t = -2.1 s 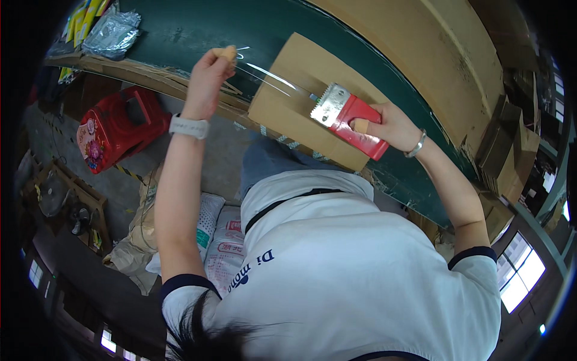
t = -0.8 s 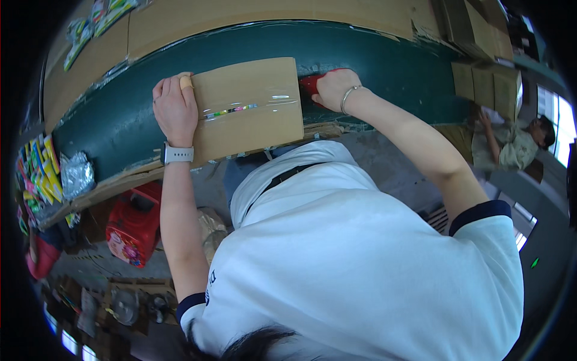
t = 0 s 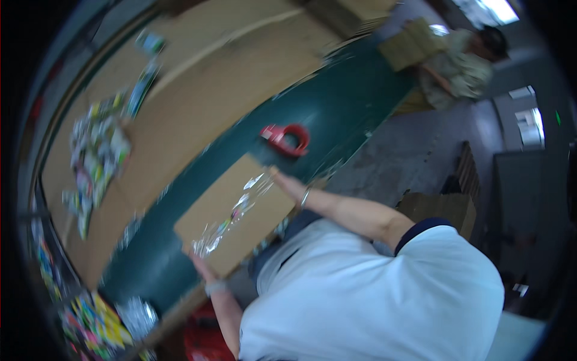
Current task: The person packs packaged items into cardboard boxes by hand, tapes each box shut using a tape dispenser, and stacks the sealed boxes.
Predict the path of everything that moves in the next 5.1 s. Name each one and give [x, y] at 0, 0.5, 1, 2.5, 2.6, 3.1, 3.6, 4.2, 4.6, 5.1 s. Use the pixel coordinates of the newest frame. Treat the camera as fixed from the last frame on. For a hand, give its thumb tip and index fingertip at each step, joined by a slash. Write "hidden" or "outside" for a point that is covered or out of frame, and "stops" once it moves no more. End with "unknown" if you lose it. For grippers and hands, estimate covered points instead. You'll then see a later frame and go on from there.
cardboard box (filled and taped): [236, 215] [353, 106] [385, 66] [365, 108] stops
cardboard box (folded from flat): hidden hidden outside [188, 267] [183, 265] [234, 214] [226, 217] [235, 221] [241, 223] [245, 215]
left hand: [190, 242]/[201, 227] [314, 113]/[294, 108] [373, 60]/[356, 61] [162, 293]/[130, 293] [171, 299]/[136, 293] [252, 273]/[236, 245] [246, 277]/[233, 270] [241, 270]/[221, 258] [222, 245]/[183, 230] [207, 234]/[176, 230]
right hand: [273, 167]/[262, 174] [404, 101]/[395, 97] [357, 12]/[367, 4] [233, 185]/[227, 173] [225, 168]/[229, 158] [267, 145]/[260, 114] [310, 216]/[301, 189] [270, 183]/[263, 180] [298, 192]/[274, 175] [296, 147]/[303, 134]

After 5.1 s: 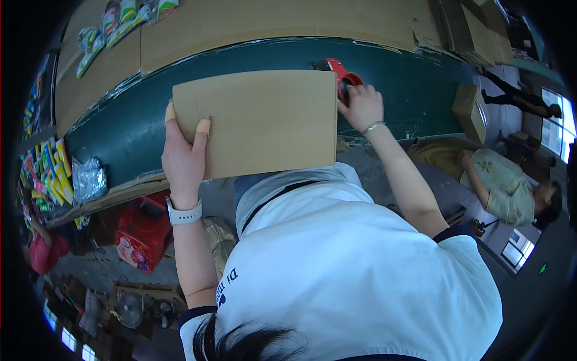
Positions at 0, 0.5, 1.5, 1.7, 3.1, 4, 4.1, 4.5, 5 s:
red tape dispenser: [343, 80] [342, 96] [301, 127] [302, 130] [364, 106] [362, 75] stops
cardboard box (folded from flat): [257, 122] [253, 121] [231, 120] [231, 120] [267, 125] [265, 96] [270, 98] stops
bagged pink lint roller: outside outside outside outside outside outside outside [176, 4] [233, 11]
left hand: [203, 121]/[174, 100] [209, 116]/[179, 103] [201, 124]/[202, 117] [157, 133]/[160, 129] [183, 98]/[184, 72] [175, 109]/[187, 97] [182, 96]/[186, 89] [148, 2]/[125, 5] [193, 47]/[179, 26]
right hand: [338, 96]/[351, 90] [355, 117]/[345, 100] [325, 140]/[326, 128] [324, 137]/[331, 127] [353, 127]/[368, 126] [391, 71]/[362, 67] [374, 45]/[369, 67] outside [268, 18]/outside

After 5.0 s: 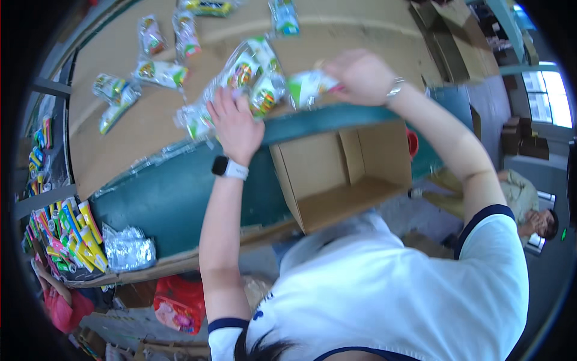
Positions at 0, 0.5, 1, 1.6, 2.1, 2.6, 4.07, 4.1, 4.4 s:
bagged pink lint roller: [311, 88] [292, 169] [292, 175] [291, 187] stops
bagged green lint roller: [266, 95] [270, 176] [274, 130] [307, 161] [298, 164] [304, 178] stops
bagged blue lint roller: [200, 117] [224, 114] [224, 114] [257, 150] [256, 170] [279, 107] [320, 169] stops
bagged green and yellow lint roller: [264, 56] [264, 56] [264, 56] [264, 56] [264, 56] hidden [277, 55] [287, 59] [372, 168]
bagged yellow and pink lint roller: [236, 74] [232, 79] [232, 79] [232, 79] [232, 79] hidden [236, 86] [233, 90] [285, 125]
left hand: [254, 115]/[239, 91] [273, 183]/[272, 163] [250, 145]/[262, 113] [262, 150]/[267, 142] [264, 174]/[264, 161] [286, 141]/[279, 106] [229, 108]/[221, 92] [234, 114]/[223, 98] [288, 147]/[270, 129]
right hand: [336, 95]/[330, 75] [283, 163]/[293, 156] [301, 187]/[293, 131] [312, 169]/[321, 168] [299, 177]/[308, 163] [309, 182]/[287, 142] [276, 70]/[282, 59] [282, 67]/[289, 57] [373, 175]/[364, 172]

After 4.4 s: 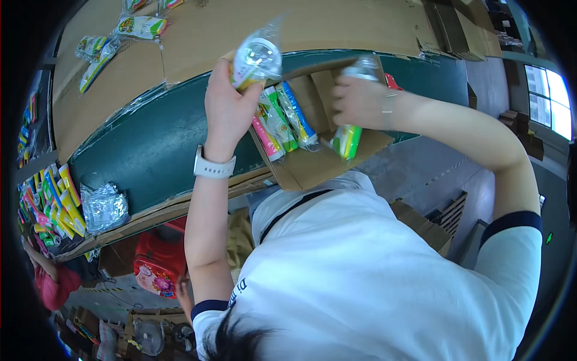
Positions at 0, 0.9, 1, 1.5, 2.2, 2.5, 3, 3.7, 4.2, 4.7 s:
bagged green and yellow lint roller: [353, 113] [307, 133] stops
bagged yellow and pink lint roller: [255, 61] [345, 124] [319, 97] [311, 93] [322, 103] [321, 99] [326, 99] [322, 129] stops
bagged green and blue lint roller: hidden hidden hidden outside [378, 110] [341, 94] [343, 100] [332, 94] [329, 87] [330, 91]
left hand: [257, 81]/[238, 64] [348, 127]/[352, 122] [331, 105]/[332, 100] [335, 127]/[329, 116] [330, 145]/[338, 130] [334, 135]/[338, 129] [333, 133]/[335, 123] [336, 127]/[337, 123] [343, 113]/[340, 111] [336, 121]/[341, 112]
right hand: [354, 120]/[345, 116] [411, 60]/[393, 56] [410, 67]/[397, 64] outside [377, 117]/[376, 89] [341, 112]/[351, 88] [350, 135]/[344, 127] [345, 131]/[342, 128] [344, 135]/[344, 131] [345, 133]/[339, 127]

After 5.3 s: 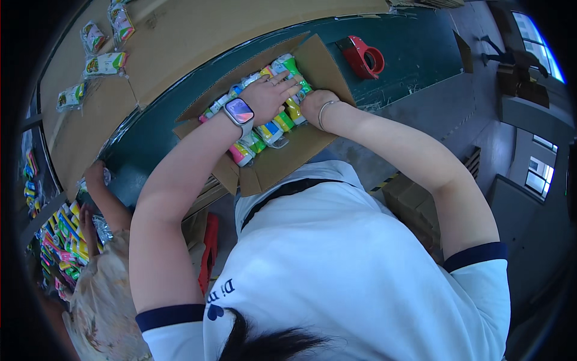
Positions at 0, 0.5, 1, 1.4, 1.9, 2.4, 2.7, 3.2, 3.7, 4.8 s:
bagged yellow and blue lint roller: outside outside outside outside outside outside outside [201, 37] [232, 16] [213, 138]
bagged yellow and pink lint roller: [92, 37] [92, 37] [92, 37] [92, 37] [92, 37] [92, 37] [193, 114] [186, 109] [162, 75] [182, 167]
left hand: [279, 105]/[299, 85] [304, 94]/[308, 88] [305, 91]/[310, 87] [289, 96]/[297, 87] [285, 95]/[299, 79] [206, 59]/[204, 47] [183, 103]/[174, 89] [177, 80]/[175, 68] [178, 78]/[147, 77] [170, 161]/[155, 147]
right hand: [314, 114]/[313, 111] [326, 95]/[326, 92] [318, 111]/[313, 105] [320, 115]/[311, 108] [316, 121]/[311, 113] outside outside [246, 13]/[229, 2] [270, 30]/[249, 14] [233, 156]/[232, 130]

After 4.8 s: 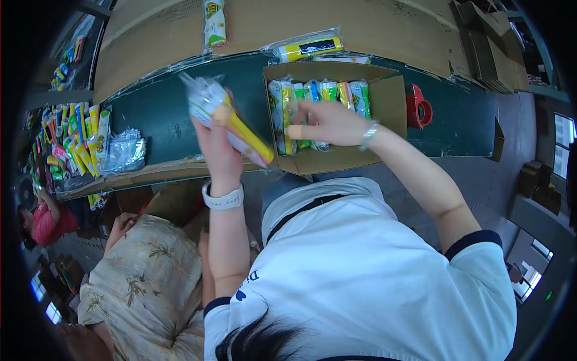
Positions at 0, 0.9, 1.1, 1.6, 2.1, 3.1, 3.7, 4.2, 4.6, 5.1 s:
bagged yellow and pink lint roller: [231, 122] [296, 113] [310, 95] stops
bagged blue lint roller: hidden [284, 58] [372, 144] [326, 100] [311, 115] [314, 86] stops
bagged yellow and green lint roller: [307, 48] [307, 48] [307, 48] [307, 48] [311, 49] [344, 127] [327, 111] [331, 87] stops
bagged pink and yellow lint roller: [343, 60] [343, 60] [343, 60] [343, 60] [343, 60] [343, 60] [352, 47] [358, 123] [348, 120] [356, 141]
left hand: [229, 107]/[217, 90] [274, 97]/[268, 70] [345, 133]/[367, 120] [321, 136]/[310, 114] [302, 57]/[296, 40] [312, 41]/[308, 29] [329, 49]/[339, 38] [357, 125]/[369, 125] [348, 129]/[359, 120] [363, 157]/[365, 144]
right hand: [287, 133]/[292, 113] [296, 132]/[291, 119] [353, 124]/[343, 117] [316, 108]/[334, 109] [307, 124]/[324, 126] [336, 122]/[335, 127] [320, 133]/[335, 111] [423, 144]/[416, 132] [384, 73]/[377, 64] [221, 31]/[212, 32]

